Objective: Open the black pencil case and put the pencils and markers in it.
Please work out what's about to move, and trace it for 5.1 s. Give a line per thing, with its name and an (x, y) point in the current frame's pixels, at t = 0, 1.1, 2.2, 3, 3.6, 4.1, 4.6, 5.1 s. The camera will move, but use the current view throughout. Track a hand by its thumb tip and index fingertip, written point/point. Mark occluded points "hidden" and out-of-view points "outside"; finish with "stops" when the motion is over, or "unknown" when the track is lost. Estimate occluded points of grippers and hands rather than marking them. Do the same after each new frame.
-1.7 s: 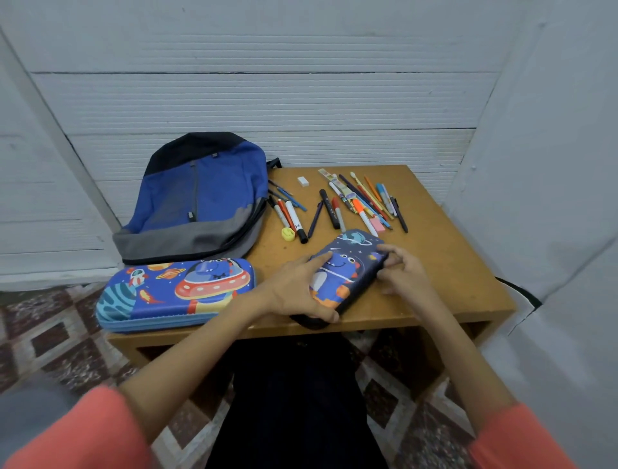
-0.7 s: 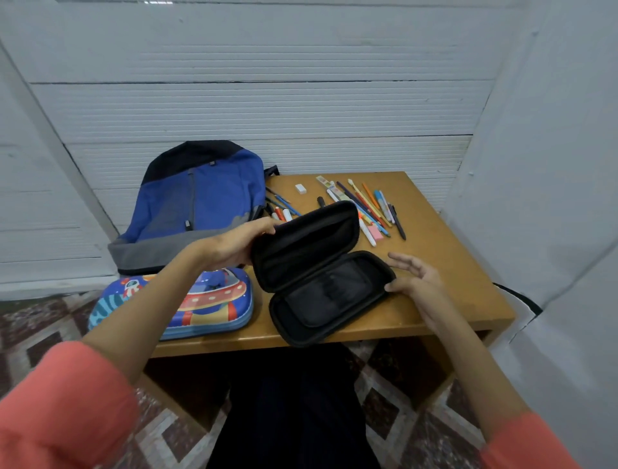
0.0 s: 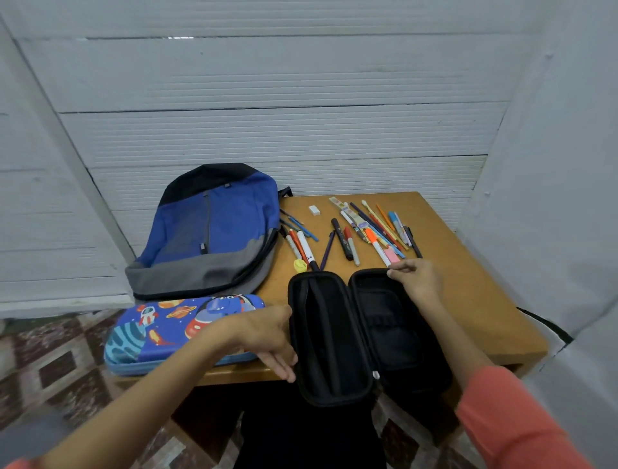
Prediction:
white marker with black cap: (307, 250) (293, 239) (317, 228) (310, 329) (314, 332) (323, 333) (338, 338) (349, 335)
left hand: (295, 360)/(306, 323) (304, 298)/(296, 299) (297, 297)/(294, 295) (294, 294)/(289, 296) (307, 317)/(307, 292) (325, 325)/(320, 287) (330, 317)/(316, 295) (331, 329)/(330, 320)
right hand: (388, 272)/(389, 268) (305, 260)/(315, 254) (331, 205)/(338, 192) (299, 290)/(302, 292) (313, 286)/(311, 280) (322, 289)/(309, 271) (320, 292)/(317, 268) (325, 292)/(322, 272)

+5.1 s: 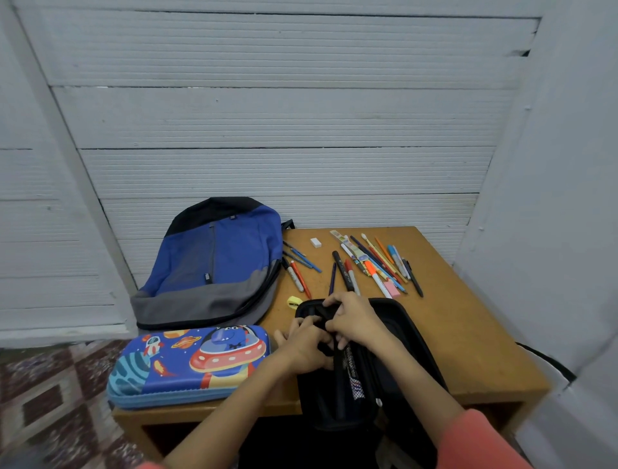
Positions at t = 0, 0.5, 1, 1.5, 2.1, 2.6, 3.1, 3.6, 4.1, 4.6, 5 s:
black marker: (343, 272) (343, 272) (343, 272) (343, 272) (343, 272) (341, 270) (339, 272) (341, 263) (321, 318) (322, 343) (324, 358)
left hand: (333, 363)/(333, 353) (338, 365)/(330, 349) (340, 365)/(328, 347) (315, 343)/(326, 337) (326, 348)/(333, 334) (315, 341)/(332, 331) (307, 340)/(332, 330) (308, 339)/(328, 323) (310, 337)/(314, 285) (311, 333)/(322, 301) (320, 337)/(325, 314)
right hand: (328, 325)/(324, 304) (327, 327)/(325, 306) (328, 329)/(324, 309) (327, 329)/(325, 310) (347, 286)/(343, 280) (349, 287)/(350, 287) (344, 288)/(345, 281) (335, 280)/(342, 275) (325, 354)/(323, 332) (323, 377)/(321, 312) (334, 337)/(324, 319)

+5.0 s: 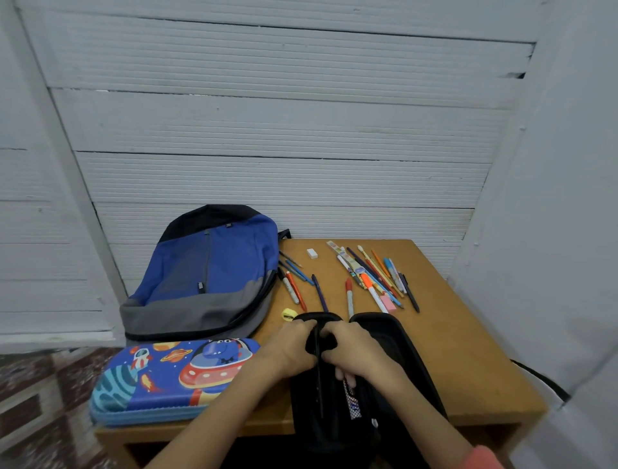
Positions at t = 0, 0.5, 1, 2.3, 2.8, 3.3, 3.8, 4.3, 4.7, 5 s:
black marker: (319, 375) (322, 388) (326, 390) (335, 397) (335, 394) (332, 388) stops
light blue pencil: (385, 291) (385, 291) (385, 291) (385, 291) (385, 291) (385, 291) (385, 291) (373, 281) (391, 272) (375, 262)
left hand: (315, 352)/(320, 328) (317, 366)/(318, 332) (322, 379)/(323, 338) (330, 387)/(320, 343) (319, 371)/(320, 342) (306, 357)/(320, 332) stops
right hand: (329, 352)/(319, 334) (325, 343)/(329, 338) (320, 333)/(326, 335) (324, 373)/(310, 326) (317, 357)/(316, 326) (328, 336)/(324, 324) (392, 291)/(385, 292) (400, 301)/(400, 304) (413, 257)/(413, 255) (403, 229)/(409, 223)

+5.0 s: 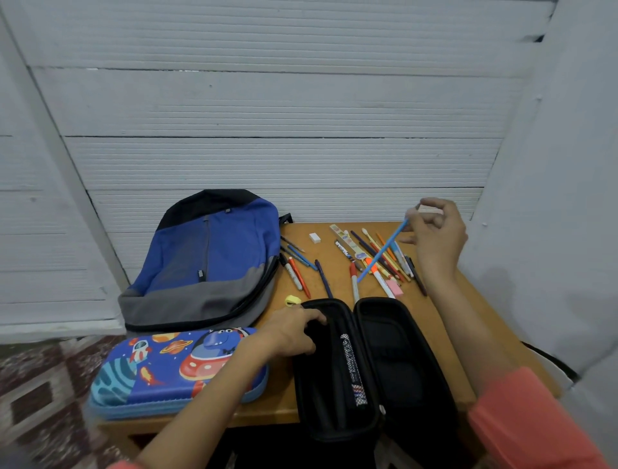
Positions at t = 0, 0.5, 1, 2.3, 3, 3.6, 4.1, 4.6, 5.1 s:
light blue pencil: (385, 247) (327, 351) (319, 367) (314, 379) stops
blue pencil: (302, 258) (302, 258) (302, 258) (302, 258) (307, 262) (324, 304) (317, 363) stops
left hand: (313, 344)/(327, 317) (312, 344)/(324, 320) (311, 345)/(318, 319) (315, 340)/(318, 332) (315, 342)/(316, 332) (314, 343)/(315, 334) (311, 336)/(316, 324) (316, 337)/(314, 329) (319, 341)/(318, 310)
right hand: (413, 211)/(420, 203) (323, 299)/(328, 290) (318, 332)/(316, 320) (323, 272)/(322, 271) (318, 272)/(325, 274) (329, 260)/(334, 263) (315, 326)/(313, 331) (318, 329)/(311, 331) (318, 273)/(310, 262)

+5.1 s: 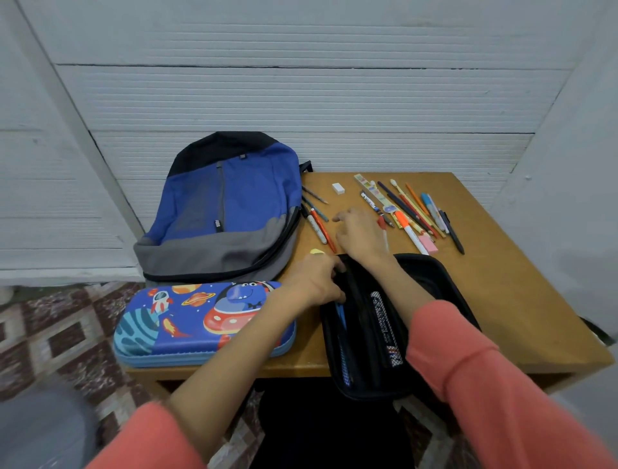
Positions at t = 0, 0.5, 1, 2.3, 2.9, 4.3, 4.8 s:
gray-blue pencil: (315, 208) (316, 210) (346, 211) (350, 320) (348, 327) stops
gray-brown pencil: (315, 195) (315, 195) (315, 195) (315, 195) (315, 195) (317, 195) (347, 201)
left hand: (346, 297)/(344, 265) (346, 296)/(346, 266) (343, 298)/(344, 274) (339, 297)/(342, 274) (338, 299)/(341, 281) stops
right hand: (344, 226)/(335, 214) (335, 221)/(334, 222) (355, 190)/(358, 182) (347, 289)/(342, 283) (339, 288)/(335, 288) (336, 210)/(336, 216) (362, 190)/(360, 186)

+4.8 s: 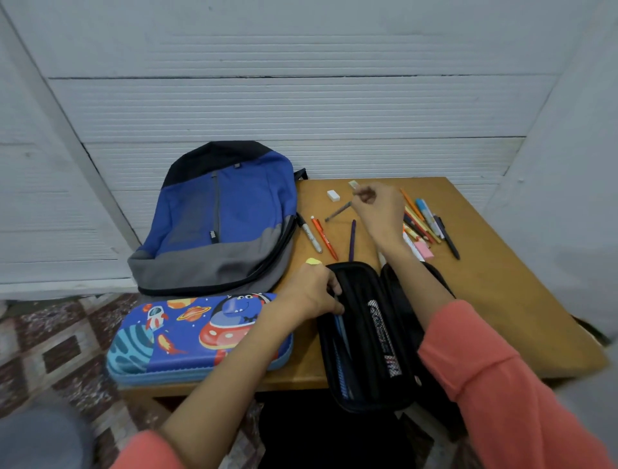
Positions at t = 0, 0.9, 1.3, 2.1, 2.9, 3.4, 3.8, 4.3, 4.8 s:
gray-brown pencil: (341, 210) (349, 333) (348, 335) (352, 342) stops
dark red pencil: (415, 220) (415, 220) (415, 220) (415, 220) (414, 218) (419, 205) (351, 310) (353, 337) (354, 349)
left hand: (344, 307)/(339, 292) (339, 304)/(338, 283) (336, 302)/(339, 281) (336, 299)/(338, 274) (355, 301)/(337, 284) (346, 302)/(336, 284) (344, 302)/(335, 279) (335, 299)/(333, 276) (334, 295)/(335, 285)
right hand: (356, 198)/(354, 195) (342, 299)/(342, 299) (345, 308)/(339, 306) (433, 232)/(424, 233) (436, 244)/(440, 247) (460, 173)/(470, 167) (349, 264)/(355, 257) (336, 290)/(334, 277) (349, 309)/(334, 287)

